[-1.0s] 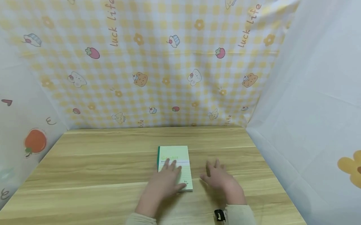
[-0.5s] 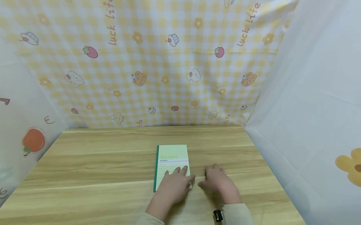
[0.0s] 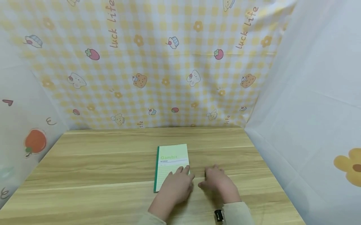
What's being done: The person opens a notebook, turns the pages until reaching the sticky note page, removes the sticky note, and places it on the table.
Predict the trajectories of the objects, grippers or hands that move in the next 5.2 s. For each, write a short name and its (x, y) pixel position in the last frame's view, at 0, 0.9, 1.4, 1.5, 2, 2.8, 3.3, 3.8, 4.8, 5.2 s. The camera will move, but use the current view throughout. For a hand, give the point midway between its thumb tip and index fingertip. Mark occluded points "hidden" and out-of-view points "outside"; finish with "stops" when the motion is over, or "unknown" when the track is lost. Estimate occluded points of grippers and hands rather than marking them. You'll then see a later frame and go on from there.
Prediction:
green-covered lined notebook: (172, 167) (158, 166) stops
left hand: (190, 181) (147, 176) (162, 177) (162, 178) (165, 179) (157, 165) (153, 180) (158, 179) (161, 181) (164, 183)
right hand: (201, 180) (201, 180) (201, 181) (200, 181) (195, 181) stops

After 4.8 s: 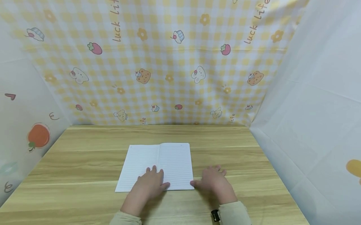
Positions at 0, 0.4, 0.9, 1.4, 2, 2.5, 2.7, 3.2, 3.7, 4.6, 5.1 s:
left hand: (163, 179) (166, 182) (156, 162) (156, 180) (163, 182) (163, 182) (163, 182) (164, 182) (165, 181) (154, 184) (155, 183)

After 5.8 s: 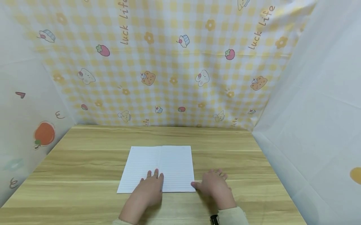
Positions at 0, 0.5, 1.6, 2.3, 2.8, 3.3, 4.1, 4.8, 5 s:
left hand: (159, 182) (161, 182) (151, 181) (155, 184) (159, 183) stops

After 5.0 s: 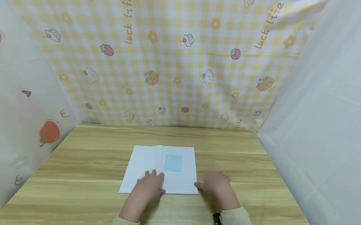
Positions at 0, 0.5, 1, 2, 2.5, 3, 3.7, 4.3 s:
light blue sticky note: (173, 162) (173, 162) (173, 162) (170, 162) (168, 160) (205, 139) (213, 169) (214, 170)
right hand: (200, 184) (200, 184) (185, 174) (169, 168) (169, 160) (203, 145) (209, 175) (210, 175)

